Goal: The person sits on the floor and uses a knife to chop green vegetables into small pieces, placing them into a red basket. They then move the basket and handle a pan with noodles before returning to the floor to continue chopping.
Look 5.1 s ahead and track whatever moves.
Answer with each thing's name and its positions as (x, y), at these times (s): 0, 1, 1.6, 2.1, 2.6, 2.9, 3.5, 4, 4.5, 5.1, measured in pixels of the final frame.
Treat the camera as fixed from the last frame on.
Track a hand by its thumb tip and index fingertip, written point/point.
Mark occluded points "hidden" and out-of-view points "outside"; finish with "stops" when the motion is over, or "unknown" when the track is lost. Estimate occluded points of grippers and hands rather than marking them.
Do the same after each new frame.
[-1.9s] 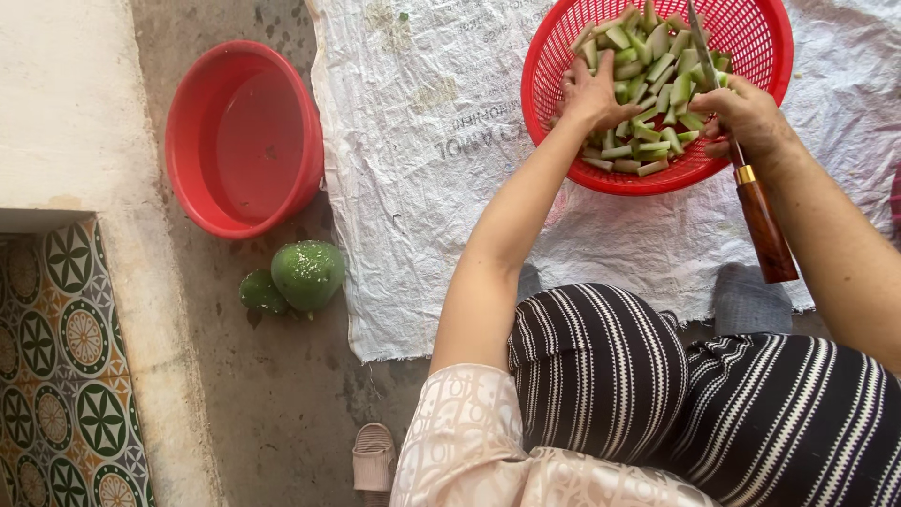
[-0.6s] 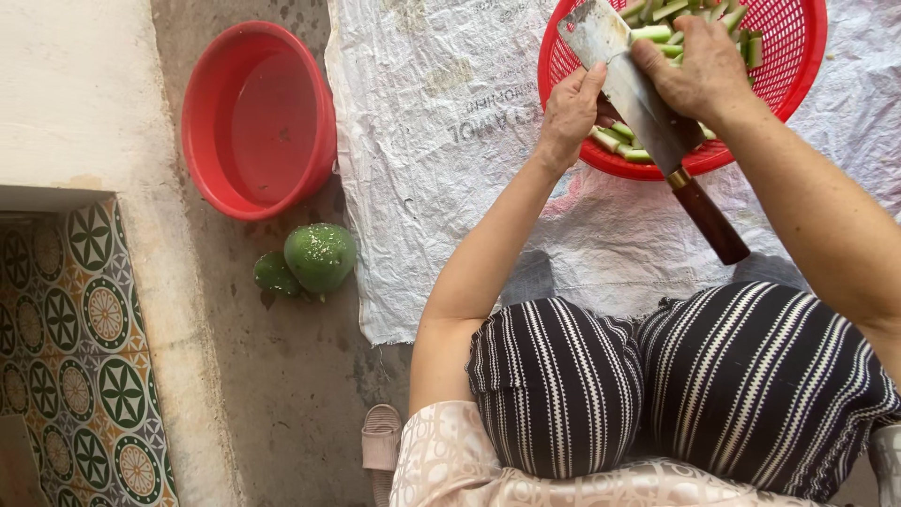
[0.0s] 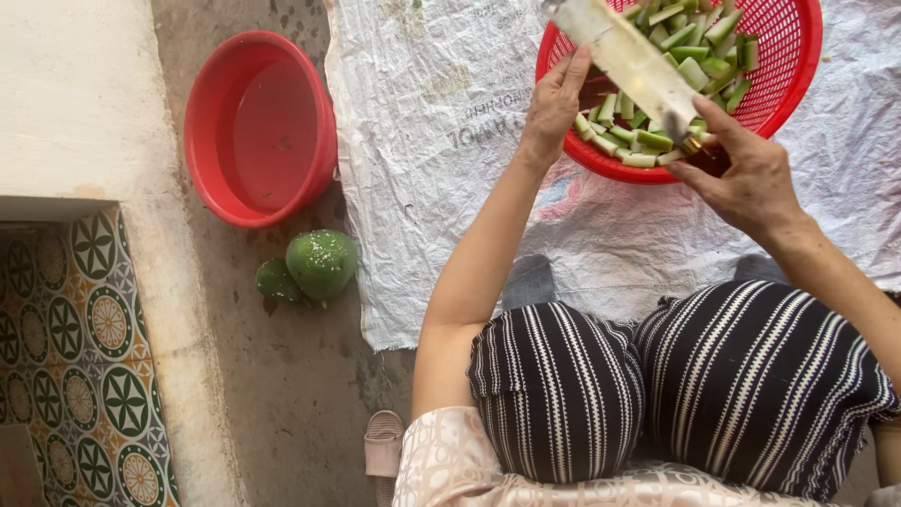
red plastic colander basket: (679, 61) (666, 60) (648, 81) (613, 67) (630, 81) (634, 70) stops
cleaver with wooden handle: (643, 82) (811, 146) (811, 146) (811, 146) (811, 146) (811, 146) (892, 64) outside (702, 159) (656, 187)
thick green vegetable stalk piece: hidden hidden hidden hidden hidden hidden hidden (641, 42) (610, 32) (593, 33)
left hand: (579, 54)/(601, 57) (540, 89)/(522, 71) (519, 136)/(507, 119) (491, 85)/(474, 57) (526, 145)/(503, 131) (598, 93)/(598, 63) (672, 57)/(685, 49) (633, 59)/(628, 16) (607, 39)/(598, 16) (589, 38)/(575, 23)
right hand: (668, 168)/(692, 96) (796, 38)/(796, 34) (776, 33)/(777, 22) (764, 17)/(760, 17) (744, 36)/(738, 37) (805, 75)/(841, 42) (815, 116)/(883, 66) (854, 79)/(898, 21) (701, 74)/(680, 39) (662, 106)/(635, 36)

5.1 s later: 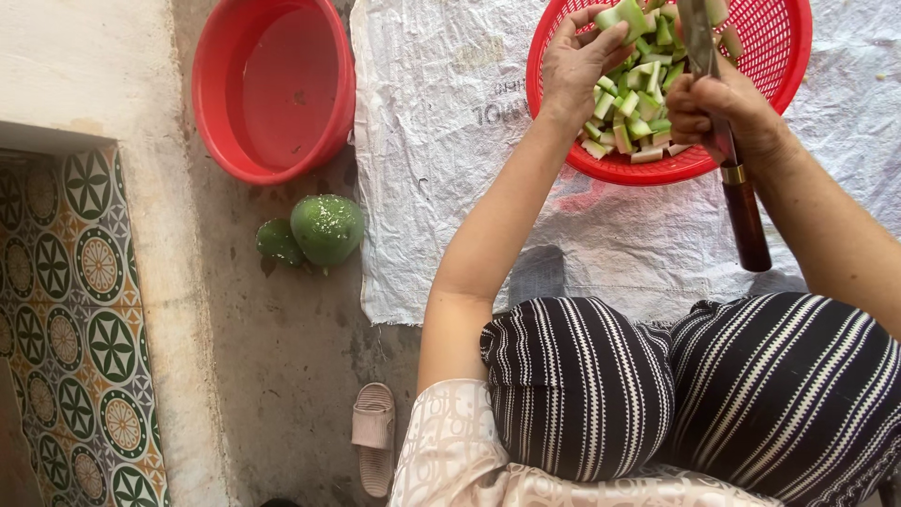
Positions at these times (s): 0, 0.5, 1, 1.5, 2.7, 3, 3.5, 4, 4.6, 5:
cleaver with wooden handle: (721, 127) (683, 99) (678, 104) (663, 101) (664, 87) (721, 114) (772, 99) (805, 102) (729, 118) (704, 105)
thick green vegetable stalk piece: (625, 21) (635, 16) (618, 18) (628, 10) (666, 42) hidden hidden hidden hidden hidden
thick green vegetable stalk piece: hidden hidden hidden hidden hidden hidden hidden (623, 45) (652, 10) outside
left hand: (621, 25)/(608, 8) (618, 31)/(615, 13) (613, 21)/(611, 2) (612, 16)/(610, 4) (643, 45)/(647, 41) (616, 102)/(631, 46) (605, 64)/(605, 50) (625, 62)/(619, 25) (662, 34)/outside (627, 20)/outside
right hand: (694, 92)/(672, 23) (645, 120)/(680, 24) (657, 100)/(681, 37) (646, 127)/(686, 27) (644, 98)/(679, 1) (734, 21)/(677, 38) (812, 35)/(743, 74) (807, 36)/(744, 44) (695, 85)/(675, 50) (661, 133)/(713, 38)

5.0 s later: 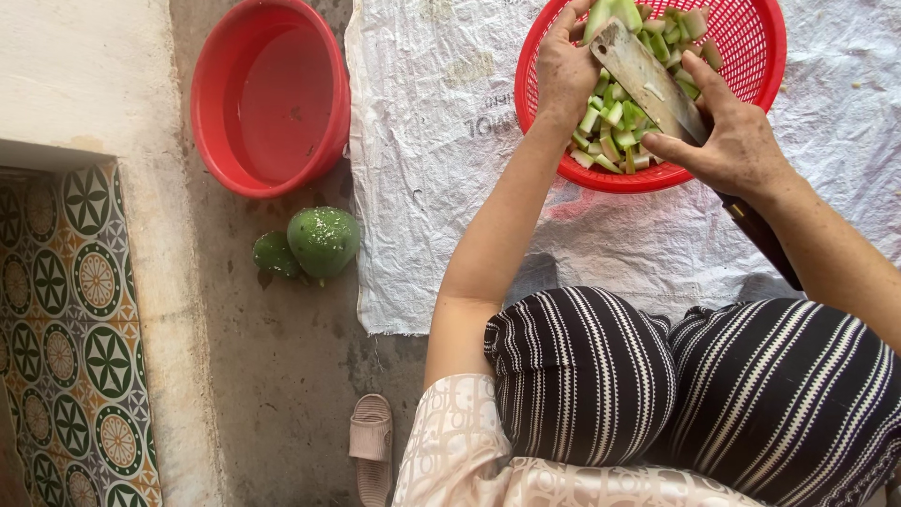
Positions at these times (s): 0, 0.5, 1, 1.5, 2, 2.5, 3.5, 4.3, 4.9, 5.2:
cleaver with wooden handle: (679, 120) (705, 109) (673, 117) (714, 130) (678, 126) (699, 90) (731, 115) (682, 111) (713, 123) (660, 77)
thick green vegetable stalk piece: (612, 18) (641, 40) (624, 24) (638, 41) (622, 22) (679, 34) (665, 47) (660, 37) (667, 39) (669, 62)
left hand: (613, 38)/(600, 3) (637, 47)/(625, 32) (608, 43)/(602, 25) (629, 41)/(620, 29) (606, 27)/(599, 23) (647, 40)/(651, 31) (653, 49)/(655, 38) (634, 35)/(636, 34) (651, 65)/(653, 42) (608, 37)/(630, 50)
right hand: (648, 145)/(695, 54) (655, 76)/(677, 4) (643, 133)/(693, 40) (682, 91)/(700, 44) (654, 143)/(699, 50) (661, 76)/outside (675, 44)/(677, 25) (654, 118)/(689, 31) (689, 54)/(668, 45) (633, 89)/(684, 29)

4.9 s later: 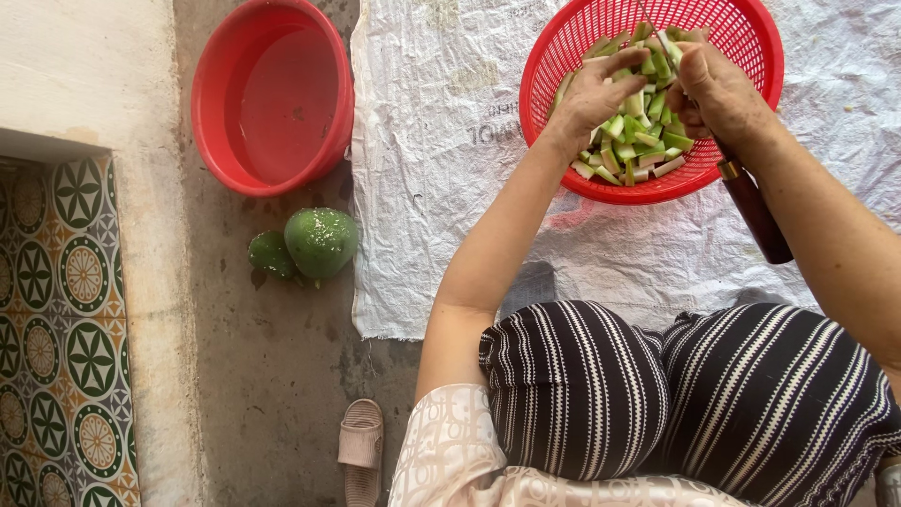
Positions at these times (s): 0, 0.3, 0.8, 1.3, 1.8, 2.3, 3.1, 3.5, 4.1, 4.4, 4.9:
red plastic colander basket: (650, 86) (650, 86) (650, 86) (650, 86) (650, 86) (655, 86) (647, 77) (669, 37) (730, 4) (699, 17) (489, 196)
cleaver with wooden handle: (708, 134) (655, 89) (639, 117) (717, 61) (816, 92) (838, 140) stops
thick green vegetable stalk piece: (664, 54) (666, 75) hidden hidden hidden hidden hidden hidden hidden hidden hidden
left hand: (649, 78)/(651, 56) (608, 50)/(629, 63) (570, 61)/(589, 77) (636, 49)/(613, 22) (698, 137)/(694, 70) (577, 123)/(538, 73) (516, 102)/(502, 67) (529, 111)/(520, 91) (546, 101)/(543, 85) (528, 127)/(477, 116) (415, 261)/(361, 268)
right hand: (685, 67)/(665, 60) (632, 100)/(680, 45) (693, 58)/(717, 29) (735, 139)/(751, 94) (811, 156)/(837, 122) (681, 144)/(660, 155) (693, 137)/(683, 133) (730, 103)/(727, 83) (774, 93)/(756, 94) (758, 36)/(745, 39) (568, 112)/(564, 129)

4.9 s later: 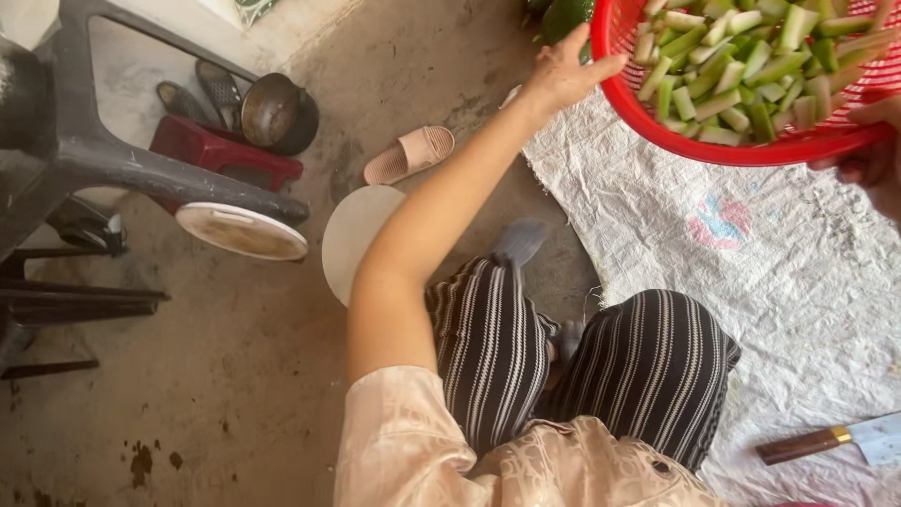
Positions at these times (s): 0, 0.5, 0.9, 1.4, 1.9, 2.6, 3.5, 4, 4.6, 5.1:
red plastic colander basket: (753, 59) outside outside (420, 93) (396, 374) outside outside (127, 467) (1, 422) (28, 392)
small teal basket of dark mushrooms: hidden hidden (409, 354) (409, 354) (409, 354) (409, 354) (409, 354) (409, 354) (409, 354) (327, 345)
left hand: (620, 63)/(581, 26) (495, 43)/(485, 9) (382, 56)/(367, 27) (354, 232)/(324, 203) (367, 446)/(347, 416) outside outside (216, 505)/(221, 495) (98, 466)/(102, 466) (108, 446)/(115, 443)
right hand: (852, 123)/(825, 132) (707, 78)/(686, 85) (591, 56)/(580, 53) (583, 168)/(563, 179) (551, 347)/(531, 340) outside (368, 494)/(365, 479) outside/(308, 482) outside/(223, 496) (287, 387)/(295, 382)

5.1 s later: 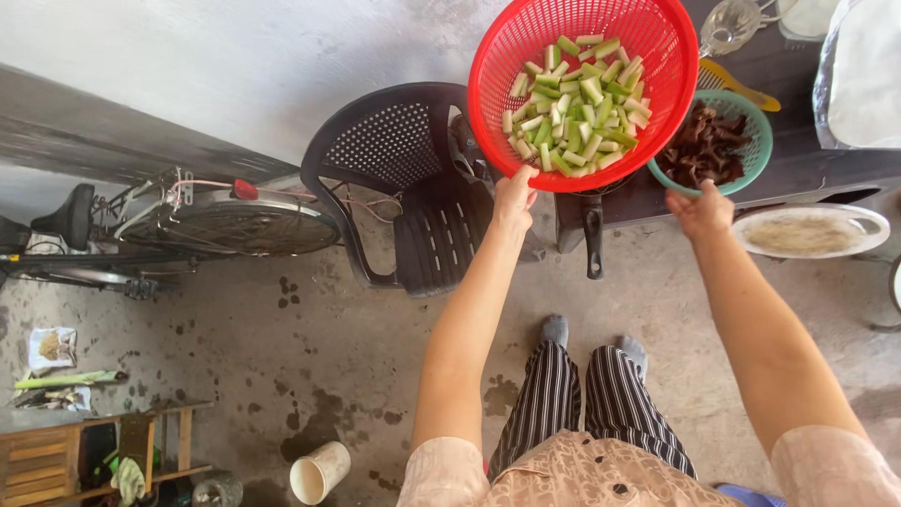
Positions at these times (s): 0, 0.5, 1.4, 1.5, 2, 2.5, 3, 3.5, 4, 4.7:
red plastic colander basket: (583, 85) (564, 74) (609, 121) (619, 131) (603, 169) outside outside outside outside hidden
black frying pan with noodles: (594, 197) (594, 197) (694, 258) (724, 272) (862, 336) (856, 266) outside hidden hidden hidden
small teal basket of dark mushrooms: (711, 144) (790, 114) (790, 114) (790, 114) (790, 114) (790, 114) (790, 114) (790, 114) (790, 114) hidden
left hand: (533, 171)/(529, 171) (526, 158)/(521, 160) (559, 201)/(555, 200) (568, 209)/(565, 205) (563, 233)/(561, 231) (674, 308)/(630, 230) outside outside outside unknown
right hand: (708, 169)/(693, 168) (629, 208)/(634, 221) (706, 354)/(720, 365) (728, 378)/(745, 394) (822, 475)/(835, 495) (791, 452)/(814, 437) outside unknown

